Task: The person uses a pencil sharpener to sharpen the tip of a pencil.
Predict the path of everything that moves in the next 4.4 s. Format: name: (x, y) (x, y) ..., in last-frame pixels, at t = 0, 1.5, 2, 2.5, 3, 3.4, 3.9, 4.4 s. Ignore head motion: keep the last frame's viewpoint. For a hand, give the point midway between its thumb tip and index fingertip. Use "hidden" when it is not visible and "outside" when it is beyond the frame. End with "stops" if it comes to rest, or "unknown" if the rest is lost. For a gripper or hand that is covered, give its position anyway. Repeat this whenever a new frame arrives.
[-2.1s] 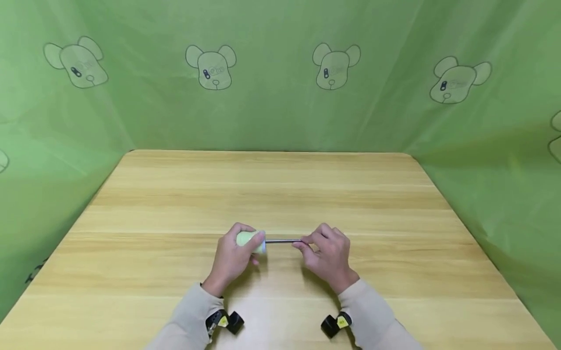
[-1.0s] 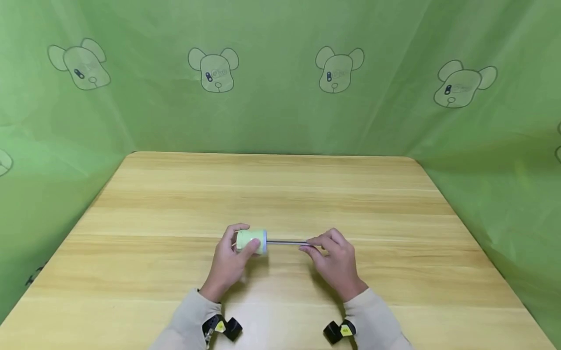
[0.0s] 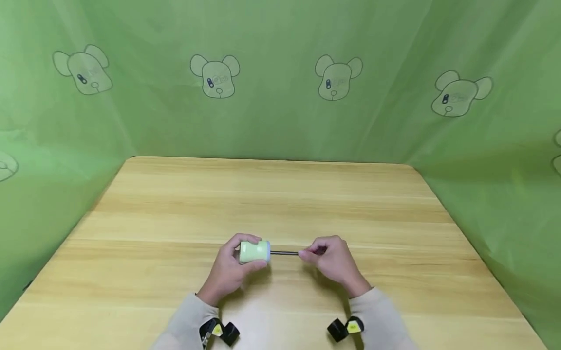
pale green pencil sharpener with blue cap: (255, 252) (252, 248) (248, 242) (247, 242) (252, 248) (254, 247) (247, 244) (251, 248)
dark striped pencil: (294, 253) (290, 248) (287, 243) (286, 243) (289, 250) (292, 245) (287, 245) (289, 251)
left hand: (277, 252) (274, 246) (268, 237) (269, 240) (275, 248) (276, 247) (269, 241) (275, 250)
right hand: (316, 254) (314, 250) (311, 241) (309, 244) (315, 255) (316, 240) (311, 246) (310, 257)

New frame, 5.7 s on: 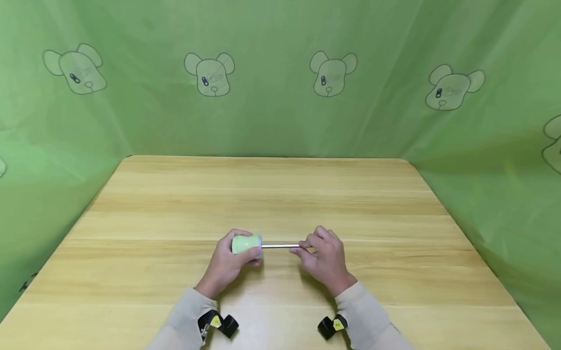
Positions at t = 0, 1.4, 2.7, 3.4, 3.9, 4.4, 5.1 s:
dark striped pencil: (287, 246) (285, 247) (284, 244) (286, 247) (290, 259) (285, 243) (288, 252)
right hand: (310, 248) (305, 246) (301, 248) (302, 245) (310, 260) (304, 248) (308, 258)

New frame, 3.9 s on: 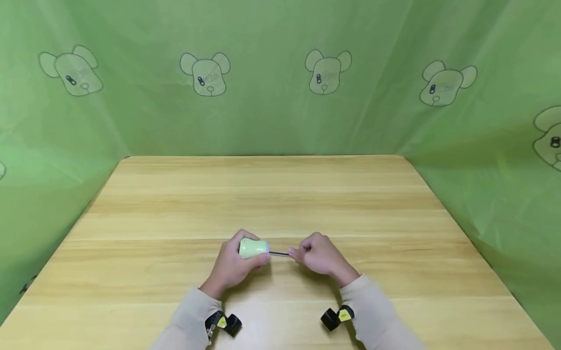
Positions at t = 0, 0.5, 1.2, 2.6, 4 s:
pale green pencil sharpener with blue cap: (254, 249) (245, 242) stops
dark striped pencil: (289, 255) (283, 239) (287, 248) stops
left hand: (278, 248) (269, 238) (275, 247) (270, 240) (270, 240)
right hand: (309, 255) (302, 244) (306, 253) (303, 247) (300, 248)

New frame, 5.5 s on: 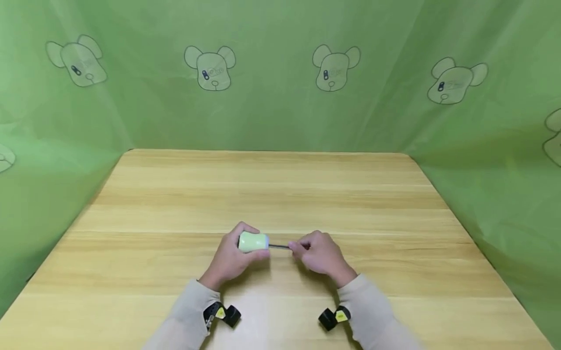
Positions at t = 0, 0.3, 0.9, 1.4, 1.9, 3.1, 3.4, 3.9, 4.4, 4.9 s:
dark striped pencil: (289, 247) (284, 233) (287, 241) (290, 236) (286, 237) (288, 240) (290, 248) (288, 236) (289, 246) (289, 240)
left hand: (279, 242) (271, 232) (275, 239) (277, 237) (272, 234) (274, 237) (276, 242) (273, 235) (275, 241) (276, 241)
right hand: (306, 249) (303, 234) (307, 246) (307, 237) (306, 237) (310, 240) (310, 250) (307, 237) (309, 250) (308, 241)

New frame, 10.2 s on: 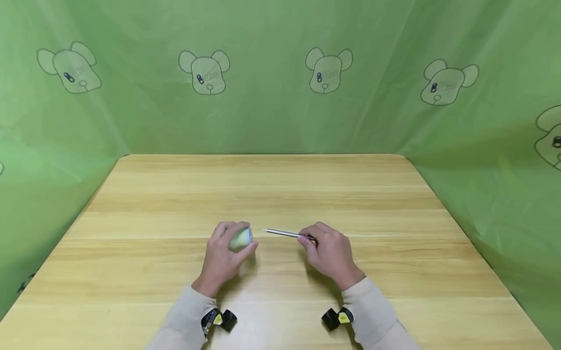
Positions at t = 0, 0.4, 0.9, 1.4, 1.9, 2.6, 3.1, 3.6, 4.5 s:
dark striped pencil: (292, 234) (294, 233) (302, 229) (312, 228) (325, 231) (328, 240) (327, 248) (325, 250) (324, 251)
left hand: (267, 234) (266, 232) (264, 236) (263, 234) (258, 232) (256, 235) stops
right hand: (313, 236) (312, 236) (316, 233) (325, 230) (336, 227) (339, 233) (337, 243) (336, 245) (336, 247)

